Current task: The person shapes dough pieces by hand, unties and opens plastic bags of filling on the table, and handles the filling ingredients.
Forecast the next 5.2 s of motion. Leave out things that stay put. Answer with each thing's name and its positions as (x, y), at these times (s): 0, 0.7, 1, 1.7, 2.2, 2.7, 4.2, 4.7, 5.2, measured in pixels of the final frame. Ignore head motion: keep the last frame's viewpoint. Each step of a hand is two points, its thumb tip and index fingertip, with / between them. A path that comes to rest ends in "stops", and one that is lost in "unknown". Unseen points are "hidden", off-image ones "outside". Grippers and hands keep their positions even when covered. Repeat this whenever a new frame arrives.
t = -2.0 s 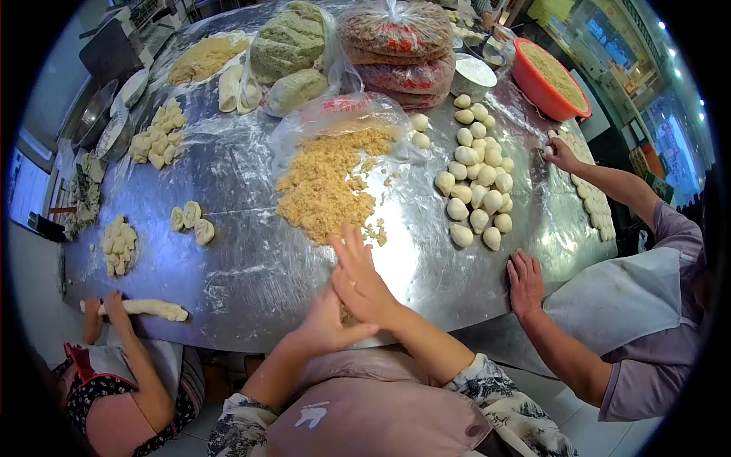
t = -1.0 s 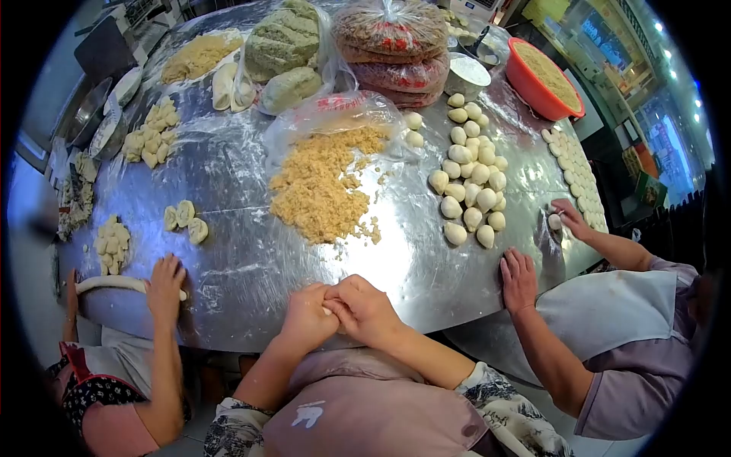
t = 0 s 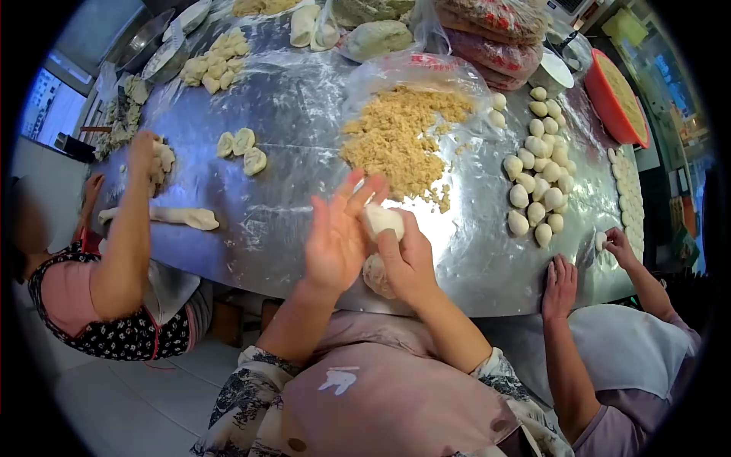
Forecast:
white filled dough ball: (384, 222) hidden hidden (525, 119) stops
white dough piece: (255, 161) (255, 161) (285, 164) (372, 214) (391, 225) (395, 213) (390, 213) (403, 230) (425, 208)
left hand: (310, 195)/(363, 174) (253, 170)/(223, 174) (296, 165)/(275, 165) (375, 204)/(387, 201) (391, 215)/(403, 211) (397, 203)/(402, 196) (383, 201)/(399, 192) (403, 213)/(420, 193) (415, 210)/(424, 186)
right hand: (371, 233)/(371, 214) (581, 180)/(561, 164) (446, 216)/(467, 187) (435, 208)/(442, 190) (436, 205)/(440, 192) (431, 210)/(431, 200) (382, 234)/(400, 178) (409, 206)/(403, 201) (458, 185)/(433, 172)

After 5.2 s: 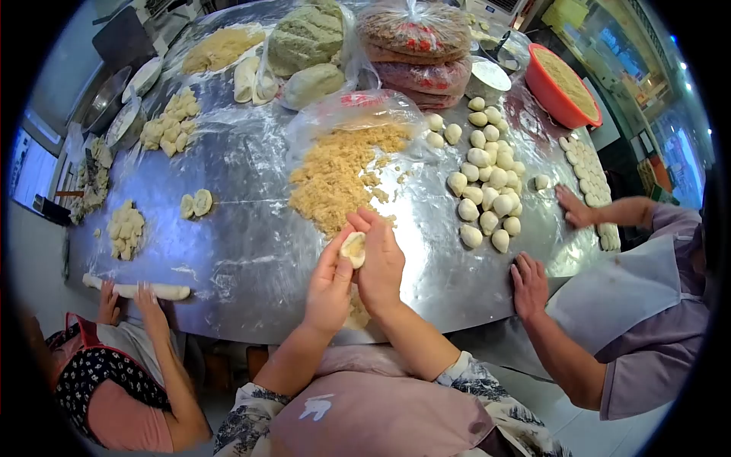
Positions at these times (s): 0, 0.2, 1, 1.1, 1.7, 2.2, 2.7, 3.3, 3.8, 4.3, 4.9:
white dough piece: (354, 249) (348, 267) (339, 272) (338, 273) (332, 276) (334, 270) (450, 164) (465, 140) stops
white dough piece: (187, 206) (187, 206) (187, 206) (187, 206) (187, 206) (187, 206) (187, 206) (187, 207) (256, 261) (336, 255) (324, 258)
left hand: (344, 253)/(351, 228) (343, 258)/(354, 242) (320, 245)/(349, 240) (311, 239)/(335, 254) (300, 249)/(329, 252) (288, 240)/(323, 243) (248, 223)/(245, 213) (193, 203)/(179, 207) (253, 252)/(261, 241) (335, 244)/(346, 235) (327, 247)/(332, 234)
right hand: (381, 223)/(358, 212) (374, 235)/(342, 221) (329, 259)/(340, 209) (341, 259)/(343, 210) (327, 262)/(316, 264) (342, 255)/(325, 255) (468, 175)/(439, 172) (357, 232)/(361, 211) (365, 246)/(369, 228) (346, 260)/(346, 248) (365, 238)/(371, 223)

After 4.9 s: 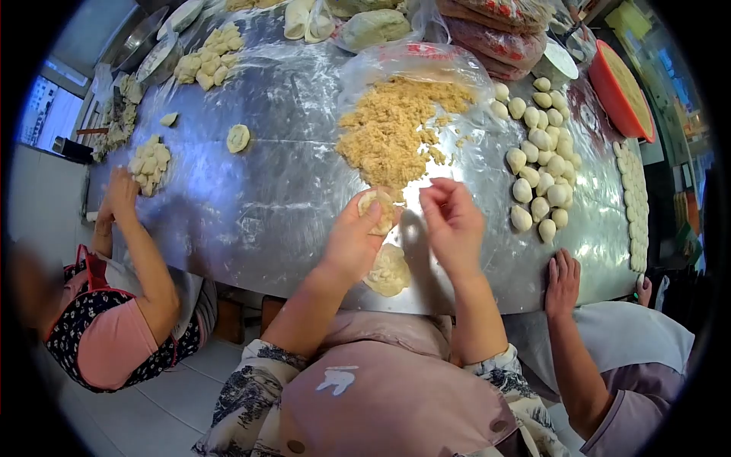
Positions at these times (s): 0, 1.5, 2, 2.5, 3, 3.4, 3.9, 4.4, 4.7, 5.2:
white dough piece: (375, 211) (398, 228) (395, 215) (380, 216) (363, 218) (364, 224) (376, 237) (388, 232) (517, 156) hidden
left hand: (376, 201)/(383, 187) (388, 213)/(402, 201) (335, 195)/(370, 169) (367, 190)/(403, 194) (302, 181)/(361, 154) (327, 172)/(378, 187) (362, 201)/(387, 197) (364, 199)/(390, 204) (260, 142)/(257, 137) (252, 132)/(238, 127)
right hand: (422, 197)/(431, 182) (424, 191)/(399, 169) (406, 192)/(397, 183) (401, 194)/(407, 154) (374, 219)/(368, 205) (393, 212)/(367, 222) (393, 209)/(364, 225) (385, 217)/(368, 215) (548, 160)/(509, 157) (415, 188)/(434, 153)

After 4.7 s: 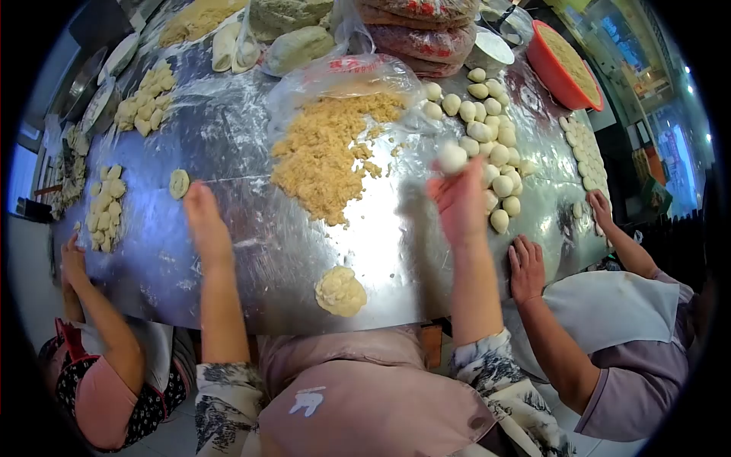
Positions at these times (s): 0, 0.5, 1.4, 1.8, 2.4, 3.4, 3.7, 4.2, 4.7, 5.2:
white dough piece: (179, 184) (185, 181) (328, 234) (328, 238) (314, 248) (337, 246) (331, 247) (321, 249) (311, 250) (316, 262)
left hand: (198, 188)/(197, 181) (193, 175)/(179, 171) (333, 229)/(334, 211) (336, 234)/(336, 214) (320, 248)/(329, 227) (328, 244)/(340, 230) (318, 287)/(322, 213) (331, 250)/(348, 221) (266, 228)/(311, 222) (274, 246)/(322, 237)
right hand: (487, 156)/(445, 160) (355, 208)/(369, 169) (340, 245)/(342, 230) (339, 247)/(339, 230) (306, 278)/(311, 227) (372, 218)/(343, 196) (334, 235)/(321, 236) (350, 218)/(355, 183) (313, 259)/(313, 236) (326, 249)/(313, 259)

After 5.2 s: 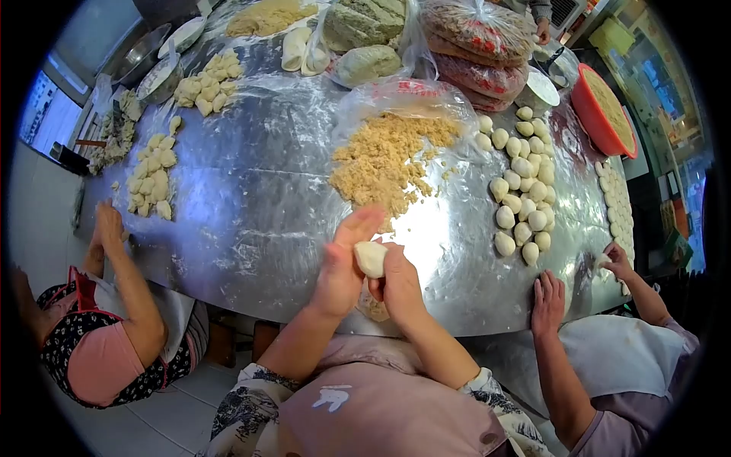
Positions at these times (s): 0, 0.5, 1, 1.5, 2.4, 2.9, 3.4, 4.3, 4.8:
white dough piece: (370, 258) (373, 269) (378, 265) (374, 267) (502, 183) hidden hidden hidden hidden
left hand: (338, 236)/(379, 237) (369, 249)/(389, 249) (345, 233)/(388, 231) (384, 253)/(404, 252) (389, 223)/(354, 159) (398, 179)/(394, 140) (390, 177)/(383, 137) (356, 166)/(338, 138) (358, 144)/(342, 146)
right hand: (380, 249)/(362, 258) (390, 253)/(363, 260) (399, 255)/(373, 250) (403, 254)/(376, 263) (478, 204)/(501, 183) (396, 155)/(402, 139) (402, 175)/(406, 135) (448, 174)/(455, 163) (447, 153)/(450, 151)

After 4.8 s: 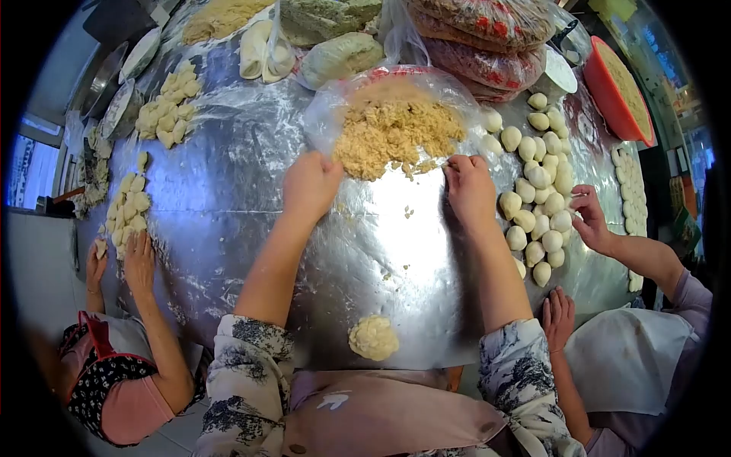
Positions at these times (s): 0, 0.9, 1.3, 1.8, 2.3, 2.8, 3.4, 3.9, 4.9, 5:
clear plastic bag of yellow filling: (394, 123) (395, 109) (388, 109) (379, 135) (386, 140) (382, 136) (383, 131) (391, 133) (395, 250) (390, 302)
left hand: (339, 166)/(321, 168) (311, 33)/(316, 56) (306, 44)/(312, 67) (294, 161)/(300, 180) (311, 191)/(321, 186) (311, 200)/(322, 200) (346, 186)/(321, 163) (333, 177)/(331, 171) (248, 17)/(262, 38) (362, 162)/(316, 154)
right hand: (449, 168)/(452, 163) (419, 179)/(446, 159) (318, 213)/(332, 176) (385, 236)/(384, 232) (397, 289)/(407, 240) (369, 228)/(386, 232) (358, 123)/(365, 120) (475, 174)/(505, 156) (570, 55)/(541, 2) (439, 200)/(456, 69)

